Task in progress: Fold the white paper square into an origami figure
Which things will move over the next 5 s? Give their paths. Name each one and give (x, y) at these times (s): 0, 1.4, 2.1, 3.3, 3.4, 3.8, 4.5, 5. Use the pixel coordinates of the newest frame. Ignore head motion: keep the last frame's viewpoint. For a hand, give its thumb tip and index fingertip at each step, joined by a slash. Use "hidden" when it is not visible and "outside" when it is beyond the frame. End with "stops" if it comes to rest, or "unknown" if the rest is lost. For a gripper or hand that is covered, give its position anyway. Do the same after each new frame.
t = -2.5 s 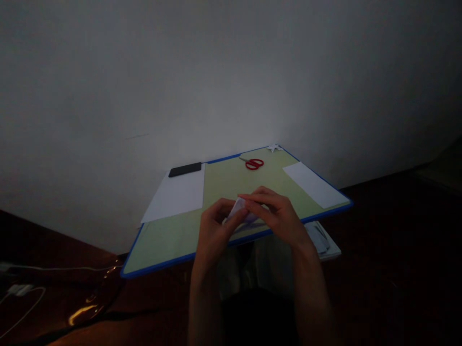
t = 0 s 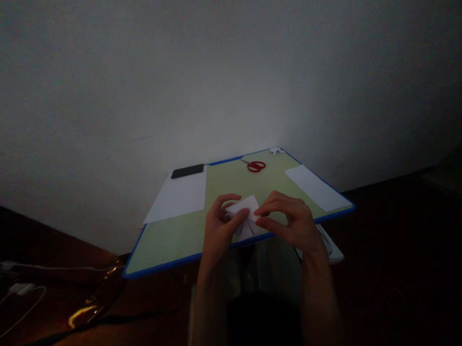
left hand: (250, 210)/(239, 199) (256, 217)/(252, 204) (252, 214)/(248, 204) (256, 210)/(251, 197) (256, 210)/(251, 197) (252, 207)/(245, 197) (244, 209)/(240, 208) (243, 209)/(241, 212)
right hand: (257, 221)/(255, 218) (255, 216)/(258, 216) (256, 205)/(260, 212) (257, 198)/(258, 200) (256, 199)/(258, 200) (254, 202)/(253, 200) (249, 211)/(250, 211) (248, 214)/(245, 213)

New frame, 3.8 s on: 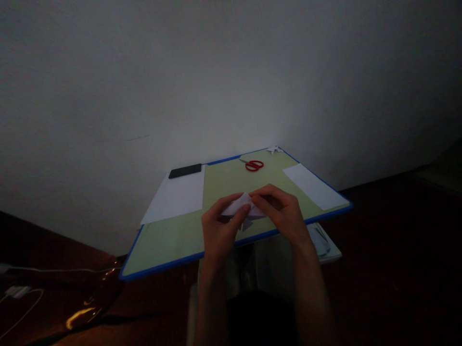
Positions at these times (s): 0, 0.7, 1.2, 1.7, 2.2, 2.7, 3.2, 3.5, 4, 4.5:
folded white origami paper: (244, 209) (243, 217) (243, 223) (242, 217) (239, 212) stops
left hand: (249, 205)/(243, 196) (241, 207)/(237, 207) (240, 208)/(238, 211) (234, 202)/(234, 205) (229, 203)/(227, 205) stops
right hand: (251, 201)/(251, 199) (246, 210)/(247, 210) (245, 213)/(241, 212) (239, 218)/(238, 200) (238, 211)/(241, 209) (243, 206)/(242, 209) (237, 213)/(242, 207) (243, 203)/(243, 207) (242, 216)/(243, 207) (243, 205)/(241, 209)

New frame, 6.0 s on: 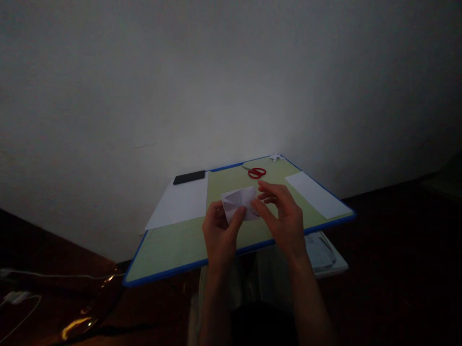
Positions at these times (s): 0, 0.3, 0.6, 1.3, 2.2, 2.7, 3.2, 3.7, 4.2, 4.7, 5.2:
folded white origami paper: (240, 205) (241, 204) (240, 206) (240, 204) (236, 207) (238, 205) (237, 205) (222, 203) (237, 210) (238, 234) (244, 232)
left hand: (246, 208)/(235, 206) (247, 208)/(236, 207) (246, 207)/(234, 206) (249, 207)/(232, 202) (243, 209)/(230, 202) (244, 208)/(234, 201) (245, 209)/(233, 204) (229, 203)/(216, 204) (228, 215)/(212, 196) (252, 239)/(249, 235) (248, 231)/(245, 232)
right hand: (255, 201)/(258, 185) (255, 200)/(255, 187) (255, 201)/(255, 189) (255, 201)/(255, 187) (255, 212)/(246, 215) (254, 215)/(250, 214) (255, 214)/(250, 215) (240, 211)/(243, 204) (257, 206)/(259, 206) (252, 232)/(247, 232) (252, 226)/(248, 229)

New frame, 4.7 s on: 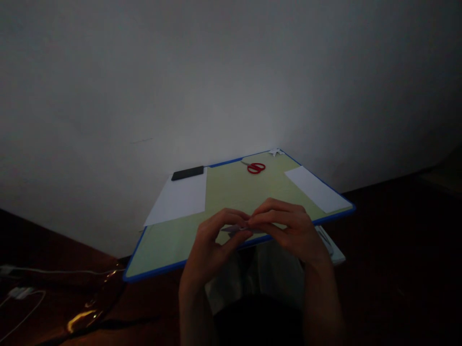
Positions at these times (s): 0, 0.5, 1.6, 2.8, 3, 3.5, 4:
folded white origami paper: (238, 229) (244, 227) (247, 228) (250, 219) (251, 220) (251, 223) (252, 218)
left hand: (252, 234)/(249, 230) (248, 226)/(244, 227) (251, 221)/(249, 224) (247, 212)/(244, 206) (247, 211)/(246, 207) (248, 213)/(248, 213) (257, 217)/(254, 216)
right hand: (252, 226)/(247, 227) (252, 221)/(248, 224) (253, 218)/(251, 218) (251, 208)/(248, 204) (251, 206)/(249, 204) (250, 209)/(248, 209) (254, 203)/(253, 205)

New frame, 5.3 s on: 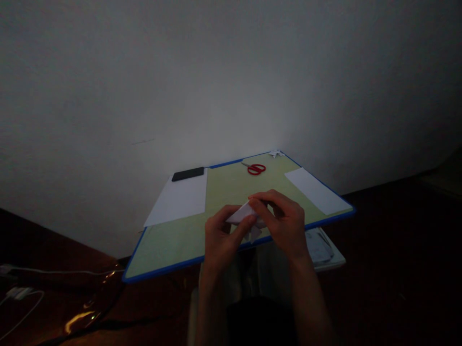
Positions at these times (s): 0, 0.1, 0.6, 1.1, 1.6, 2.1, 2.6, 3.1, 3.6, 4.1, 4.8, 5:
folded white origami paper: (249, 216) (251, 217) (252, 220) (242, 213) (246, 215) (239, 205) (242, 201) (237, 205) (237, 207) (238, 208) (231, 198) (235, 198)
left hand: (255, 217)/(251, 213) (260, 223)/(251, 210) (260, 232)/(255, 211) (242, 213)/(237, 216) (246, 220)/(247, 218) (238, 209)/(235, 208) (242, 208)/(240, 216) (230, 207)/(234, 215) (234, 208)/(235, 214) (237, 207)/(236, 213) (228, 200)/(226, 203) (236, 205)/(233, 204)
right hand: (252, 202)/(250, 203) (253, 199)/(252, 200) (252, 202)/(256, 202) (243, 223)/(241, 202) (250, 218)/(252, 204) (243, 214)/(242, 208) (247, 205)/(252, 215) (243, 208)/(245, 213) (243, 204)/(247, 212) (240, 208)/(244, 212) (235, 208)/(236, 203) (241, 202)/(244, 207)

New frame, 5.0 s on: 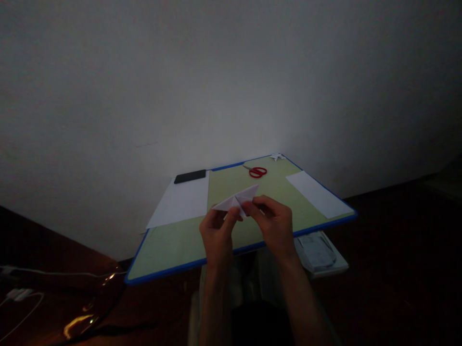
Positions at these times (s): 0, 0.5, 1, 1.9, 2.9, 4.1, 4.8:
folded white origami paper: (238, 201) (231, 200) (235, 194) (244, 202) (246, 214) (238, 206) (232, 202)
left hand: (238, 207)/(235, 207) (233, 208)/(230, 213) (238, 206)/(238, 212) (245, 208)/(246, 217) (242, 215)/(241, 217) (241, 212)/(237, 216) (224, 203)/(223, 198)
right hand: (243, 205)/(246, 210) (237, 212)/(239, 207) (238, 207)/(250, 204) (248, 202)/(251, 201) (244, 215)/(248, 218) (244, 210)/(245, 211) (250, 197)/(238, 202)

